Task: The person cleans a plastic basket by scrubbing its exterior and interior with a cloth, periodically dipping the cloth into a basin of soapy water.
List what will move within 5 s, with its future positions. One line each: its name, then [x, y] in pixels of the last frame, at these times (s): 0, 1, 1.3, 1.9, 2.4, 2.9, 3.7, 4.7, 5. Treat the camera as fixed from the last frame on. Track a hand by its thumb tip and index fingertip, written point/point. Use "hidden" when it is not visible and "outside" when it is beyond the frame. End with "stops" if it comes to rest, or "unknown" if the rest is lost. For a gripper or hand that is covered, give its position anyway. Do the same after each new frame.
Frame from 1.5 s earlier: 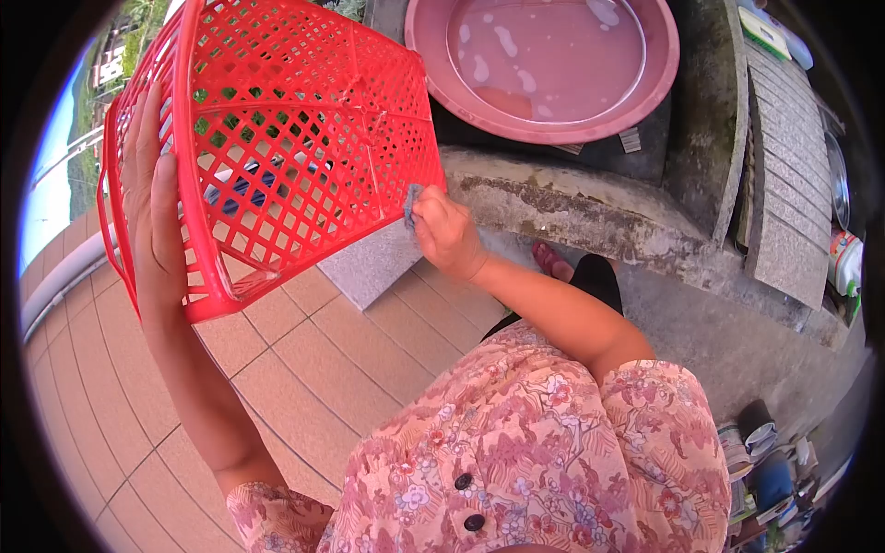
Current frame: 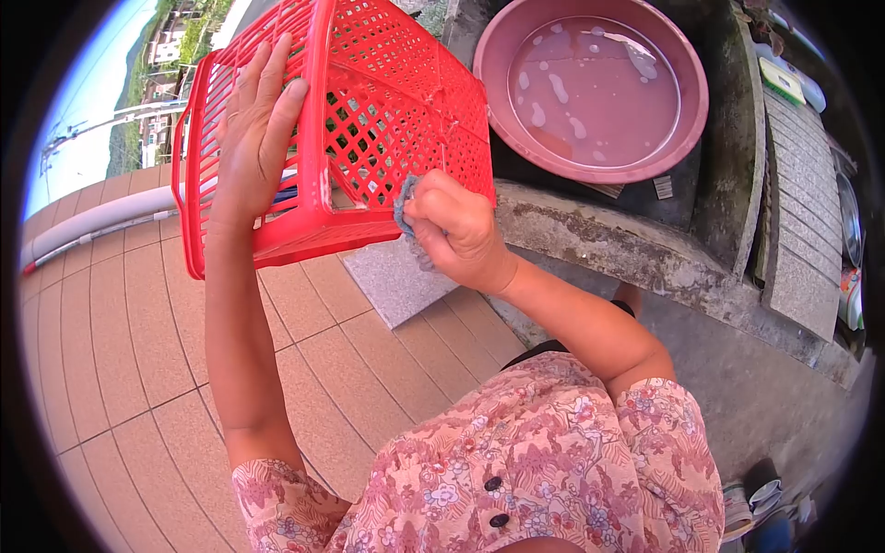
red plastic basket: [332, 138] [357, 135] [353, 127] [305, 127] [305, 98] outside outside outside outside
blue-grey cloth: [408, 214] [431, 257] [455, 247] [407, 199] [458, 152] [767, 151] hidden [626, 208] [595, 97]
left hand: [292, 90]/[284, 41] [294, 84]/[287, 37] [294, 87]/[289, 39] [246, 110]/[220, 71] [181, 160]/[198, 163] outside outside [453, 87]/[419, 44] [494, 53]/[478, 29]
right hand: [411, 219]/[409, 217] [468, 220]/[464, 223] [474, 214]/[474, 217] [389, 227]/[402, 182] [433, 180]/[452, 138] [718, 132]/[755, 104] outside [615, 186]/[621, 173] [597, 97]/[596, 73]

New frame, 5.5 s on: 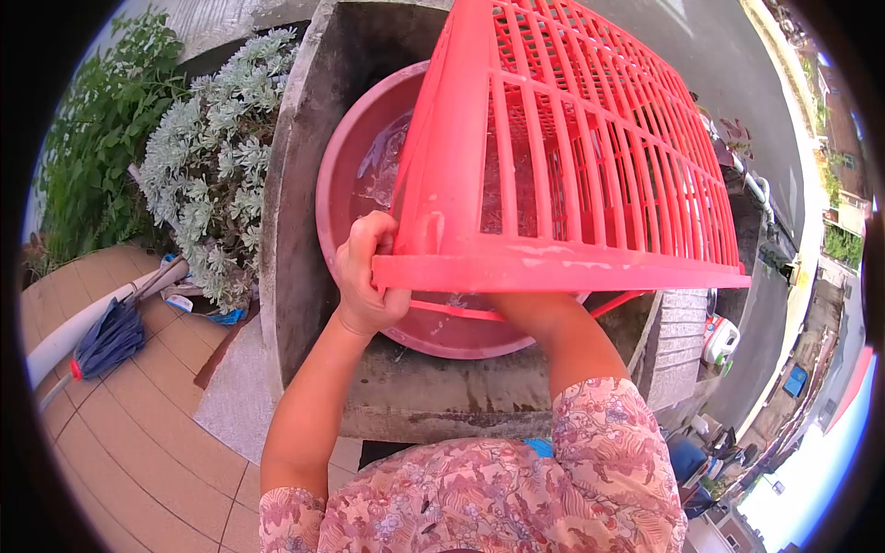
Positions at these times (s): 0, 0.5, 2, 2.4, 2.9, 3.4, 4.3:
red plastic basket: [553, 159] [530, 160] [508, 177] [505, 178] [513, 175] [508, 175] [499, 181]
blue-grey cloth: hidden hidden [424, 259] [438, 217] [455, 167] [446, 159] [445, 68]
left hand: [402, 259]/[394, 232] [412, 253]/[387, 228] [380, 256]/[384, 242] [383, 256]/[390, 244] [388, 262]/[391, 254] [383, 260]/[386, 258] [386, 273]/[380, 242]
right hand: [504, 197]/[504, 176] [490, 195]/[489, 178] [451, 231]/[441, 221] [432, 197]/[428, 185] [458, 200]/[457, 186] [471, 188]/[474, 174] [440, 136]/[445, 120]

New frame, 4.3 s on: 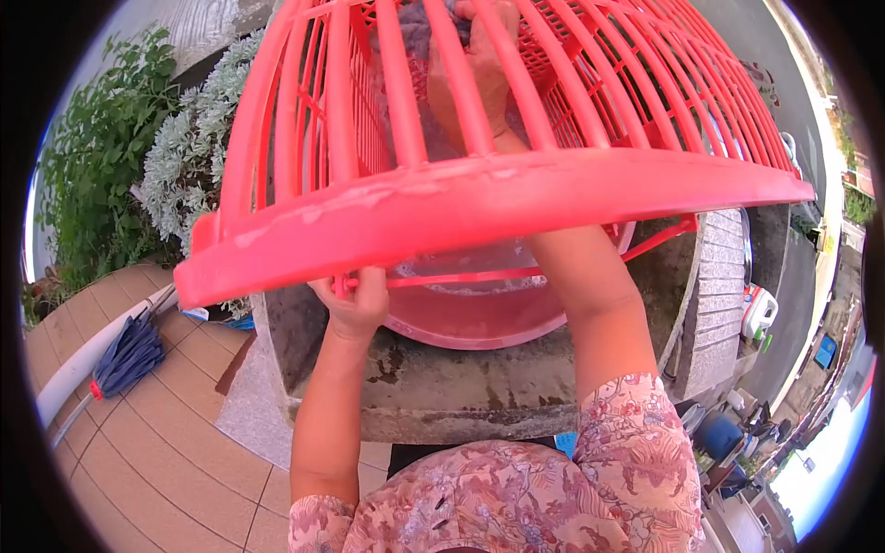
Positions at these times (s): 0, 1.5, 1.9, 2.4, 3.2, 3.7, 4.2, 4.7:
red plastic basket: [484, 131] [479, 126] [464, 133] [451, 142] [468, 141] [456, 145] [452, 145] [451, 136]
blue-grey cloth: [422, 30] hidden [378, 47] [411, 169] hidden hidden hidden [515, 97]
left hand: [369, 259]/[356, 224] [367, 246]/[368, 252] [375, 255]/[360, 214] [375, 257]/[346, 215] [379, 249]/[342, 209] [385, 256]/[360, 210] [385, 256]/[360, 215] [391, 255]/[353, 209]
right hand: [428, 104]/[432, 86] [401, 113]/[409, 90] [378, 112]/[386, 91] [422, 141]/[423, 127] [476, 105]/[483, 95] [465, 89]/[478, 78] [464, 44]/[473, 36] [509, 122]/[508, 121]

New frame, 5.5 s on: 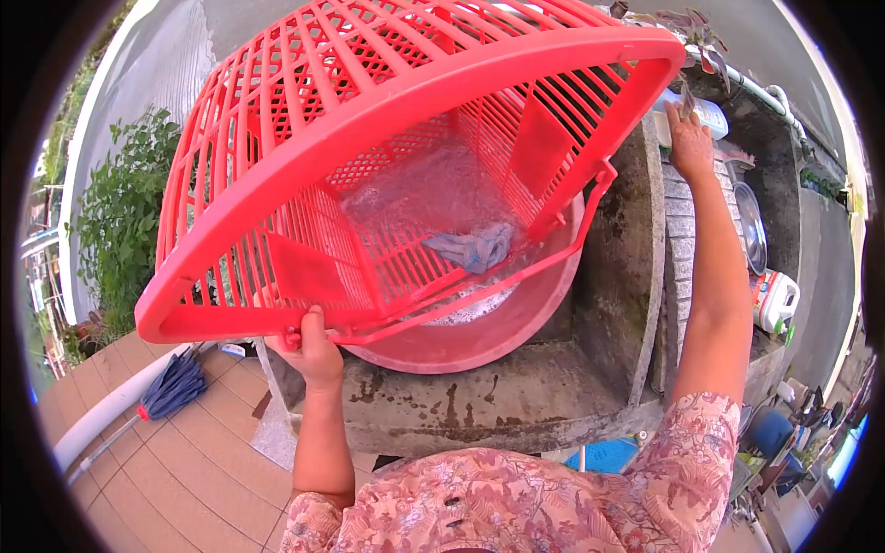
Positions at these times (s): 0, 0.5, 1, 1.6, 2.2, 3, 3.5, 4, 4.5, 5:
red plastic basket: [401, 159] [397, 190] [385, 177] [370, 184] [367, 182] [372, 182] [368, 185] [359, 181] [358, 182] [350, 188]
white scrub brush with green bristles: [664, 129] [658, 223] [420, 158] [415, 129] [432, 138] [437, 131] [395, 114] [400, 136] [405, 154] [373, 115]
left hand: [307, 308]/[272, 281] [336, 338]/[279, 315] [118, 125]/[134, 110] [304, 18]/[315, 34] [300, 25]/[317, 37] [298, 25]/[316, 37] [295, 35]/[334, 48] [298, 27]/[316, 41] [290, 29]/[307, 42] [283, 18]/[306, 45]
right hand: [682, 136]/[669, 100] [632, 241]/[697, 185] [408, 173]/[440, 148] [378, 118]/[425, 128] [419, 130]/[457, 136] [419, 128]/[460, 130] [358, 112]/[412, 104] [269, 124]/[338, 97] [378, 165]/[411, 142] [344, 117]/[398, 111]

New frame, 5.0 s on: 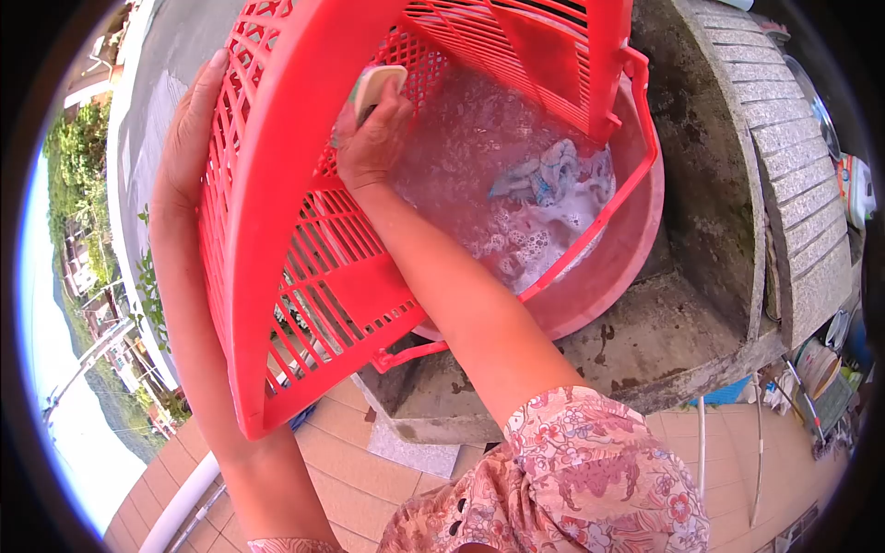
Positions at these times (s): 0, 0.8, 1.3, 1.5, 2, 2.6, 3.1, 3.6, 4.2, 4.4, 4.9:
red plastic basket: [387, 173] [395, 174] [401, 155] [408, 157] [413, 149] [424, 158] [396, 165] [408, 154] [421, 157] [428, 159] [446, 153]
blue-grey cloth: [542, 174] [542, 174] [542, 174] [542, 174] [542, 174] [545, 148] [503, 132] [503, 140] stops
white scrub brush with green bristles: [373, 91] [396, 106] [422, 155] [544, 207] [718, 31] stops
left hand: [210, 50]/[251, 58] [208, 62]/[242, 61] [216, 61]/[243, 62] [215, 61]/[245, 61] [212, 58]/[241, 67] [212, 64]/[244, 55] [210, 56]/[248, 64] [198, 83]/[187, 77] [453, 385]/[431, 352] [480, 324]/[470, 296] [481, 314]/[489, 302]
right hand: [342, 105]/[395, 76] [370, 110]/[423, 93] [411, 148]/[438, 133] [533, 219]/[528, 145] [753, 33]/[773, 21] [525, 188]/[515, 170] [495, 175]/[487, 143] [595, 286]/[573, 278] [568, 254]/[553, 245] [557, 241]/[540, 237] [591, 206]/[587, 207]

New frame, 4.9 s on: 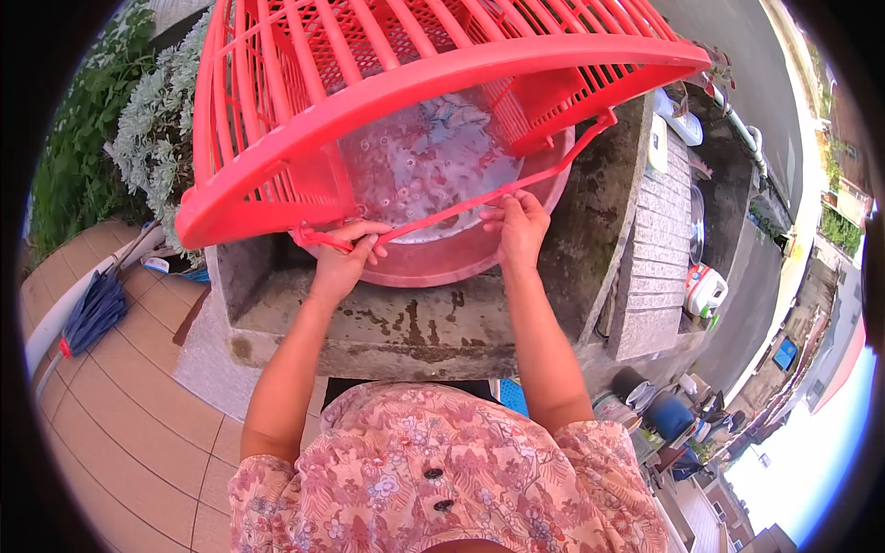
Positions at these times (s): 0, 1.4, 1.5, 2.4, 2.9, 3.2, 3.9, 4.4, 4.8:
red plastic basket: [408, 97] [404, 105] [411, 98] [416, 103] [435, 123] [452, 105] [477, 44] [517, 51] [504, 58]
blue-grey cloth: [454, 118] [425, 163] [422, 167] [335, 271] [615, 333] [590, 267] [455, 102] [371, 240] [635, 90]
left hand: [374, 238]/[387, 230] [317, 244]/[355, 210] [303, 243]/[356, 210] [342, 277]/[389, 249] [421, 421]/[398, 303] [337, 357]/[262, 359] [254, 185]/[283, 95] [241, 185]/[288, 86] [259, 192]/[342, 102]
right hand: [507, 192]/[501, 191] [421, 121]/[425, 103] [402, 149]/[401, 141] [335, 288]/[343, 268] [652, 349]/[649, 323] [635, 261]/[617, 246] [430, 125]/[430, 115] [258, 270]/[260, 276] [635, 77]/[651, 84]

